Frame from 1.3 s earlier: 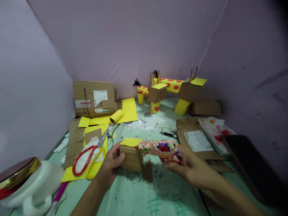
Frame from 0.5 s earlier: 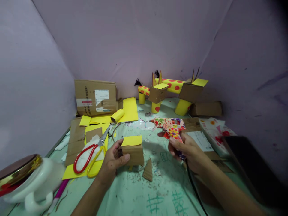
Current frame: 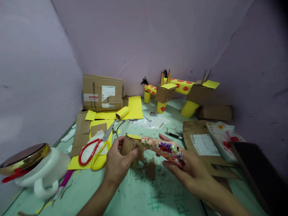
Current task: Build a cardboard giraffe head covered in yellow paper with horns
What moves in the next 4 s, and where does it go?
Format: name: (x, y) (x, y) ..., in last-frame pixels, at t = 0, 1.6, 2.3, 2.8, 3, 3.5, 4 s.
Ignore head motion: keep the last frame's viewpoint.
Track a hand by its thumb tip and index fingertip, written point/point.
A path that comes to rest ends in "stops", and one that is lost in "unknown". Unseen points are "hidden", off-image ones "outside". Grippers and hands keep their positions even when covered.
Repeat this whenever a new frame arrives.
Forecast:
small cardboard box with yellow paper top: (133, 147) (134, 148) (135, 146) (136, 143) (138, 143) (149, 142) (151, 143)
floral patterned glue gun: (165, 149) hidden (167, 150) (161, 127) (160, 130) stops
left hand: (137, 147)/(127, 139) (140, 150)/(130, 139) (137, 148)/(127, 137) (137, 151)/(130, 135) (139, 152)/(132, 136) (147, 151)/(142, 135) (132, 154)/(141, 143)

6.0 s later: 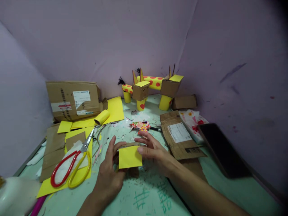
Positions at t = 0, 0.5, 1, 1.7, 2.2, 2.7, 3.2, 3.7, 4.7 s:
small cardboard box with yellow paper top: (130, 156) (132, 156) (136, 151) (129, 161) (127, 162) (124, 158) (122, 158) (125, 166) (127, 153)
left hand: (127, 163)/(114, 137) (130, 161)/(116, 136) (127, 165)/(119, 138) (123, 155)/(120, 145) (126, 160)/(120, 143) (117, 150)/(119, 145) (112, 148)/(120, 146) (116, 158)/(121, 145) (125, 172)/(124, 143)
right hand: (139, 149)/(139, 133) (136, 147)/(137, 135) (133, 152)/(139, 137) (129, 160)/(136, 139) (130, 158)/(135, 139) (146, 139)/(139, 135) (126, 178)/(133, 135) (134, 179)/(129, 144) (130, 168)/(129, 143)

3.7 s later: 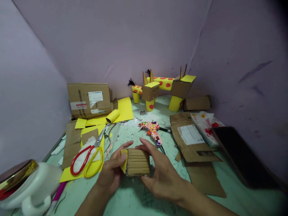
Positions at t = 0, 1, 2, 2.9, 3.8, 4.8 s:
small cardboard box with yellow paper top: (136, 162) (138, 149) (134, 153) (132, 154) (122, 145) (114, 140)
floral patterned glue gun: (151, 128) (151, 128) (151, 128) (151, 128) (151, 128) (147, 136)
left hand: (127, 153)/(131, 142) (137, 166)/(135, 141) (133, 163)/(134, 145) (131, 163)/(128, 143) (123, 150)/(116, 137) (116, 145)/(107, 133)
right hand: (144, 175)/(140, 141) (141, 163)/(139, 141) (153, 165)/(145, 137) (143, 158)/(146, 134) (152, 139)/(157, 133) (149, 150)/(147, 137)

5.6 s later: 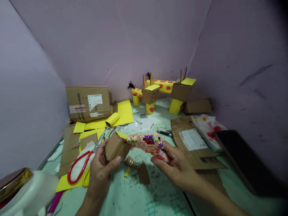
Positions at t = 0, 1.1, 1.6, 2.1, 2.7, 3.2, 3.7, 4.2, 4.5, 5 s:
small cardboard box with yellow paper top: (117, 148) (119, 149) (119, 149) (118, 148) (124, 150) (129, 155) (143, 166) (140, 169) stops
floral patterned glue gun: (148, 143) (149, 145) (150, 146) (150, 146) (157, 128) (150, 135) stops
left hand: (120, 155)/(109, 139) (122, 157)/(112, 139) (122, 158)/(111, 139) (121, 157)/(110, 137) (119, 158)/(117, 142) (120, 154)/(128, 145) (126, 156)/(134, 151) (131, 171)/(128, 150) (127, 166)/(128, 151) (123, 159)/(124, 148)
right hand: (154, 159)/(147, 148) (155, 159)/(147, 139) (156, 160)/(147, 140) (156, 160)/(147, 139) (156, 138)/(156, 136) (152, 152)/(158, 133) (139, 183)/(141, 151) (142, 175)/(140, 155) (142, 177)/(140, 155) (138, 181)/(140, 154)

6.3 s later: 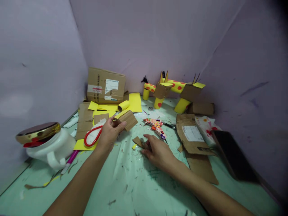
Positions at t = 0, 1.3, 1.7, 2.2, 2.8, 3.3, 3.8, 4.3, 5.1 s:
small cardboard box with yellow paper top: (127, 120) (125, 119) (126, 119) (128, 112) (133, 107) (144, 129) (146, 138) (143, 139) (143, 139)
triangular cardboard scrap: (146, 145) (170, 132) stops
tiny yellow paper scrap: (135, 146) (135, 146) (129, 152) hidden hidden hidden hidden hidden hidden
left hand: (127, 122)/(119, 118) (124, 119)/(117, 115) (126, 120)/(119, 115) (128, 114)/(120, 108) (135, 110)/(126, 101) (145, 134)/(138, 121) (141, 144)/(142, 124) (137, 150)/(141, 125) (134, 141)/(139, 141)
right hand: (144, 150)/(143, 139) (134, 158)/(140, 140) (129, 198)/(122, 171) (107, 214)/(96, 197) (154, 156)/(145, 160) (168, 134)/(168, 125) (160, 142)/(149, 123) (149, 145)/(142, 130) (151, 145)/(149, 143)

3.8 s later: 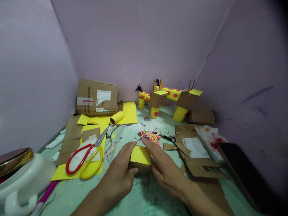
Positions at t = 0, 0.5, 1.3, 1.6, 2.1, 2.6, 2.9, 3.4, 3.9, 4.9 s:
small cardboard box with yellow paper top: (141, 159) (137, 160) (137, 160) (137, 160) (137, 160) (137, 160) (137, 160) (137, 160) (136, 158) (136, 145)
left hand: (134, 169)/(135, 141) (129, 178)/(134, 144) (126, 165)/(132, 165) (126, 168)/(124, 166) (102, 140)/(122, 136) (88, 143)/(76, 147) (97, 141)/(88, 151) (119, 151)/(113, 141) (139, 168)/(130, 149) (135, 157)/(136, 143)
right hand: (158, 165)/(143, 141) (144, 170)/(135, 151) (146, 171)/(144, 169) (145, 169)/(146, 167) (163, 149)/(159, 140) (166, 143)/(170, 144) (174, 141)/(169, 144) (164, 142)/(161, 140) (145, 170)/(143, 146) (138, 154)/(142, 132)

